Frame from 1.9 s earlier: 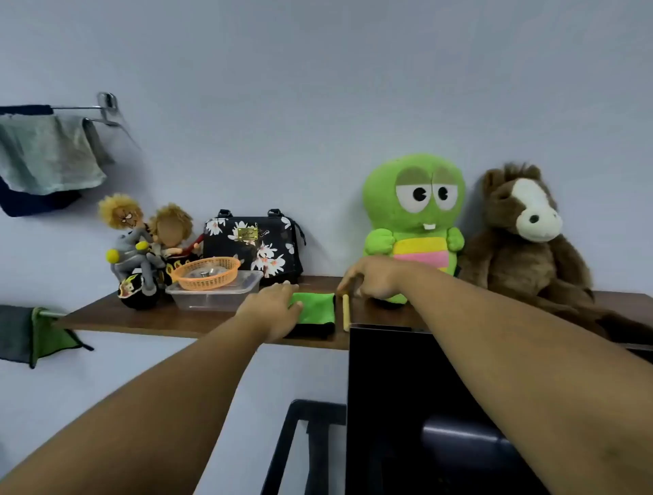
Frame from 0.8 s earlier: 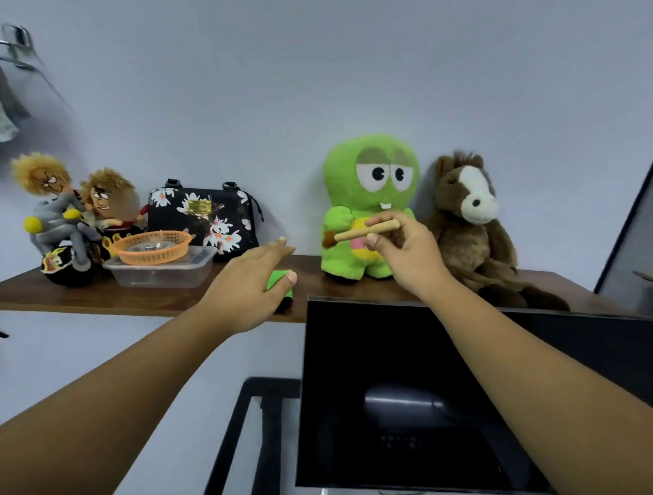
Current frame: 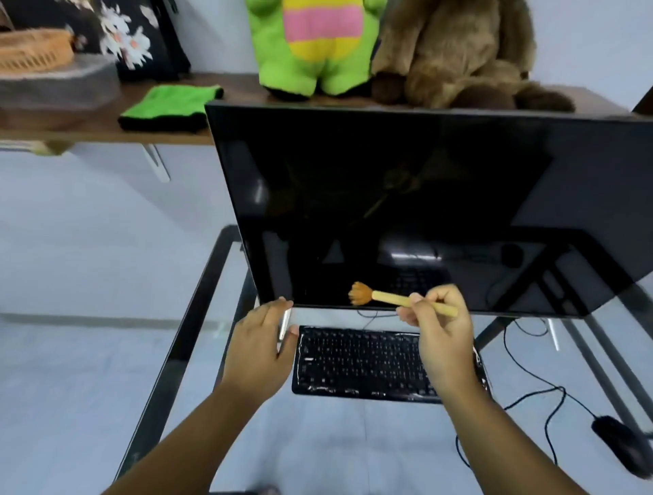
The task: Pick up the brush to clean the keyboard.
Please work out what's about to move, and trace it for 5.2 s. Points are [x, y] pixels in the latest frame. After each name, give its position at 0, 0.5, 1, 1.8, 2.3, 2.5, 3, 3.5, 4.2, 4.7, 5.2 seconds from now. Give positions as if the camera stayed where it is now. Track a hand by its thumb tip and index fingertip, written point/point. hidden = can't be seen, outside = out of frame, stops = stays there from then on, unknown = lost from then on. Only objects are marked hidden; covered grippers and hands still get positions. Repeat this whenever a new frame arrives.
small wooden-handled brush: [402, 301] [333, 331] [320, 340] [379, 343] [366, 352] [389, 344] [415, 349] [431, 349] [470, 353] [469, 366] [461, 363]
left hand: [294, 325]/[292, 303] [295, 363]/[282, 336] [292, 370]/[283, 344] [333, 368]/[328, 340] [334, 371]/[328, 343] [339, 368]/[329, 341] [362, 375]/[353, 345] [390, 374]/[378, 341] [402, 374]/[386, 342] [405, 371]/[385, 342] [390, 377]/[373, 346]
right hand: [415, 297]/[424, 308] [336, 335]/[332, 331] [324, 348]/[321, 336] [382, 351]/[379, 342] [372, 360]/[368, 350] [392, 354]/[389, 344] [419, 360]/[416, 350] [437, 358]/[431, 350] [476, 365]/[472, 358] [478, 376]/[470, 368] [468, 375]/[460, 360]

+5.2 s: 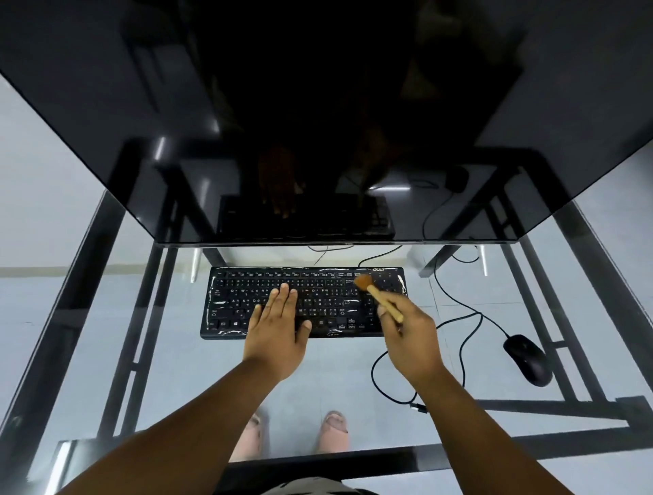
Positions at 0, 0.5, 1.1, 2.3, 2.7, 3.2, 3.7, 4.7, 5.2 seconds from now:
small wooden-handled brush: [379, 297] [258, 288] [198, 299] [211, 325] [258, 308] [270, 318] [316, 302] [364, 327] [396, 329]
left hand: [305, 316]/[291, 285] [232, 324]/[201, 285] [212, 362]/[183, 302] [211, 362]/[182, 304] [213, 362]/[193, 295] [246, 350]/[239, 297] [268, 355]/[242, 291] [301, 346]/[282, 300] [327, 342]/[308, 296]
right hand: [384, 309]/[378, 294] [276, 298]/[273, 287] [229, 300]/[228, 299] [239, 326]/[235, 322] [282, 311]/[278, 303] [291, 318]/[285, 316] [328, 308]/[322, 298] [373, 329]/[366, 322] [402, 331]/[395, 324]

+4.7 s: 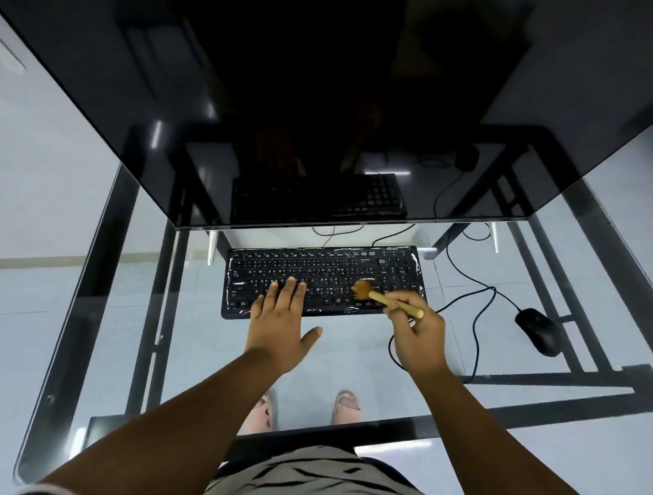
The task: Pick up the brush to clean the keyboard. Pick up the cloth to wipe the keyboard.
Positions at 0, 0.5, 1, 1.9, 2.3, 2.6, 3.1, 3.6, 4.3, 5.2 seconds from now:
small wooden-handled brush: [387, 300] [411, 301] [384, 276] [318, 320] [292, 352] stops
left hand: [320, 323]/[300, 279] [345, 318]/[325, 275] [342, 316]/[316, 271] [249, 307]/[238, 279] [228, 319]/[213, 294] [224, 311]/[207, 286] [119, 210]/[93, 173] outside outside outside
right hand: [392, 304]/[385, 297] [420, 305]/[413, 299] [391, 285]/[384, 272] [344, 330]/[334, 312] [314, 356]/[302, 351] [303, 351]/[295, 336] [199, 196]/[191, 160] outside outside unknown

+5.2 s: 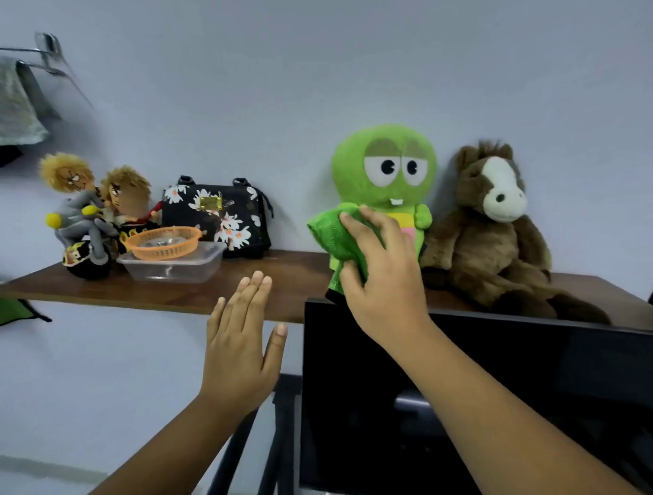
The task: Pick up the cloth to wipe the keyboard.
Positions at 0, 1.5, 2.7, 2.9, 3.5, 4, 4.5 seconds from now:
green and black cloth: [342, 245] outside outside outside outside outside outside
left hand: [279, 322]/[269, 279] outside outside outside outside outside outside
right hand: [355, 261]/[349, 216] outside outside outside outside outside outside

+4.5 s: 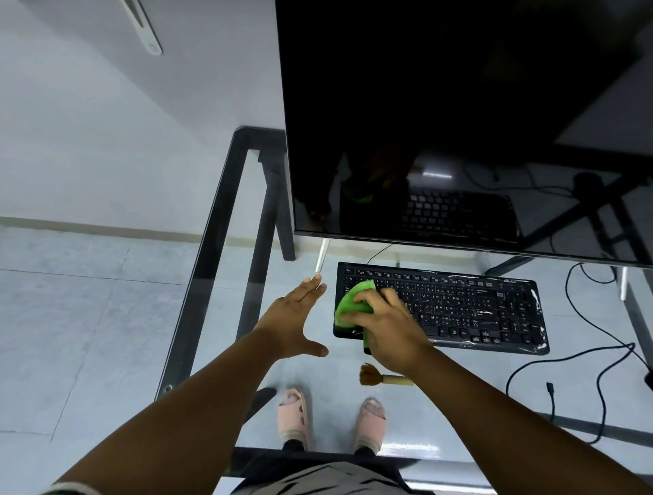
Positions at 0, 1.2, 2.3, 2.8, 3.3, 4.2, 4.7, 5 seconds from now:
green and black cloth: [354, 305] [367, 319] [421, 325] [437, 327] [405, 323] [385, 318] [387, 324] [464, 332]
left hand: [329, 346]/[324, 279] [329, 346]/[322, 280] [358, 344]/[337, 287] [368, 340]/[351, 295] [372, 350]/[344, 294] [352, 359]/[322, 295] [352, 355]/[323, 296] [356, 333]/[336, 290]
right hand: [376, 326]/[341, 316] [389, 339]/[361, 342] [443, 341]/[413, 346] [455, 347]/[427, 346] [430, 349]/[399, 345] [400, 335]/[380, 342] [404, 343]/[385, 349] [469, 338]/[452, 337]

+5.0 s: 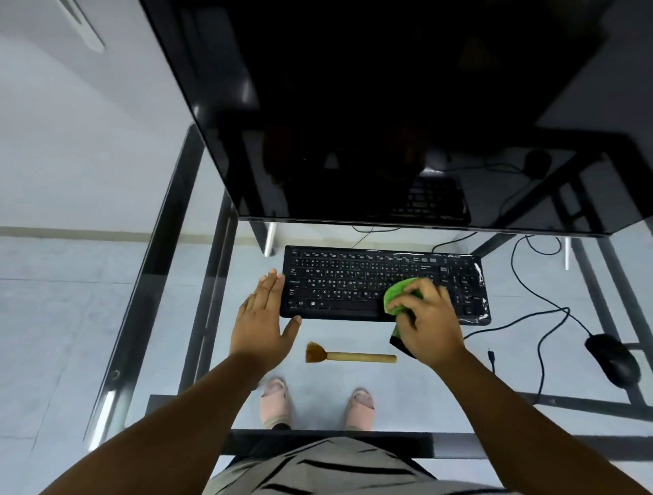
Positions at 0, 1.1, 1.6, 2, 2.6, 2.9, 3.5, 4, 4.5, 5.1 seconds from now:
green and black cloth: [401, 306] [448, 335] [479, 339] [482, 317] [478, 294] [477, 290] [470, 273] [450, 270] [442, 264] [407, 258]
left hand: [298, 312]/[279, 273] [368, 320]/[344, 279] [390, 317]/[361, 273] [403, 319]/[372, 256] [404, 318]/[373, 256] [404, 319]/[373, 256] [398, 318]/[366, 258] [390, 318]/[364, 260] [365, 318]/[344, 254] [345, 315]/[313, 248]
right hand: [405, 311]/[391, 312] [452, 345]/[434, 330] [487, 344]/[475, 321] [496, 323]/[483, 298] [493, 299]/[477, 277] [497, 292]/[479, 273] [485, 275]/[470, 257] [464, 269]/[448, 261] [452, 265]/[438, 255] [405, 263]/[402, 246]

